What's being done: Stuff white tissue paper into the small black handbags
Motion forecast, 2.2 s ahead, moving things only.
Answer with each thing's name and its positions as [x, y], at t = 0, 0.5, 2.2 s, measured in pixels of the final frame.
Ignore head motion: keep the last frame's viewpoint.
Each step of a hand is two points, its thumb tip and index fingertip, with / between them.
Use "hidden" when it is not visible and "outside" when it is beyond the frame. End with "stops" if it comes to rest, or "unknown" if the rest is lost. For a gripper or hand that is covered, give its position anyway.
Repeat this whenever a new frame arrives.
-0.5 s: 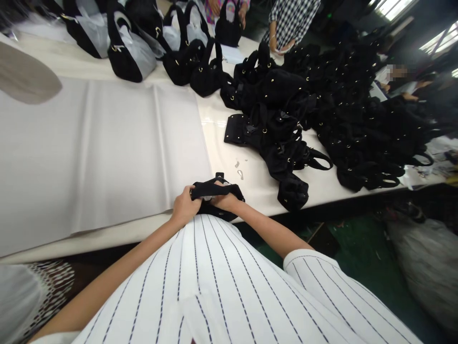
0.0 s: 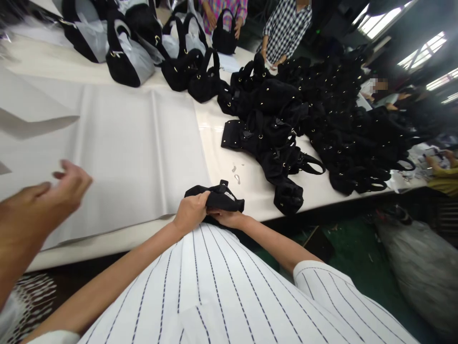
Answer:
small black handbag: [215, 203] [212, 197] [206, 203]
crumpled white tissue paper: hidden [218, 203] [206, 206]
right hand: [211, 214]/[207, 217] [201, 212]/[200, 215] [209, 205]/[202, 206]

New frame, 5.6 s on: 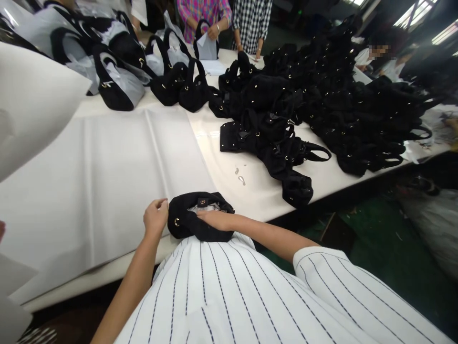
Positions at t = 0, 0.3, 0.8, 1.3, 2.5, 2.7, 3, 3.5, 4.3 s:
small black handbag: [199, 216] [203, 218] [203, 218] [191, 215] [186, 204] [183, 197] [194, 195] [203, 199] [202, 203]
crumpled white tissue paper: [204, 208] [197, 213] [201, 214] [188, 213] [182, 199] [183, 190] [198, 190] hidden hidden
right hand: [198, 223]/[193, 226] [205, 211]/[202, 214] [200, 190]/[204, 199] [189, 194]/[194, 194] [206, 174]/[204, 171] [204, 184]/[202, 172] [206, 184]/[206, 168] [211, 180]/[209, 177] [213, 200]/[210, 196]

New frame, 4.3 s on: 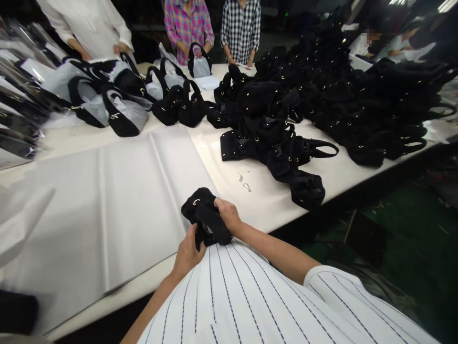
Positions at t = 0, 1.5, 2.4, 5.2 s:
small black handbag: [206, 217] [188, 225] [188, 233] [212, 225]
left hand: [203, 242]/[199, 225] [177, 244]/[173, 222] [184, 248]/[169, 231] unknown
right hand: [217, 213]/[214, 209] [193, 231]/[183, 231] [184, 236]/[186, 239] [206, 219]/[204, 222]

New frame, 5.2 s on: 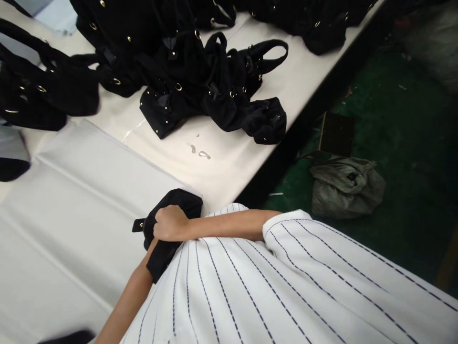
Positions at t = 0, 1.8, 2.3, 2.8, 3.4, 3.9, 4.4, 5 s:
small black handbag: [170, 227] [168, 220] [145, 228] [145, 228] [148, 230] [153, 229] [155, 228] [157, 224]
crumpled white tissue paper: hidden [177, 227] [161, 231] [145, 235] [147, 240] [147, 241] [152, 227] [162, 221]
right hand: [156, 230]/[159, 230] [170, 221]/[182, 203] [152, 215]/[146, 200] [154, 234]/[147, 234] [154, 239]/[152, 236] [162, 242]/[167, 238] [174, 210]/[179, 205] [161, 221]/[166, 209]

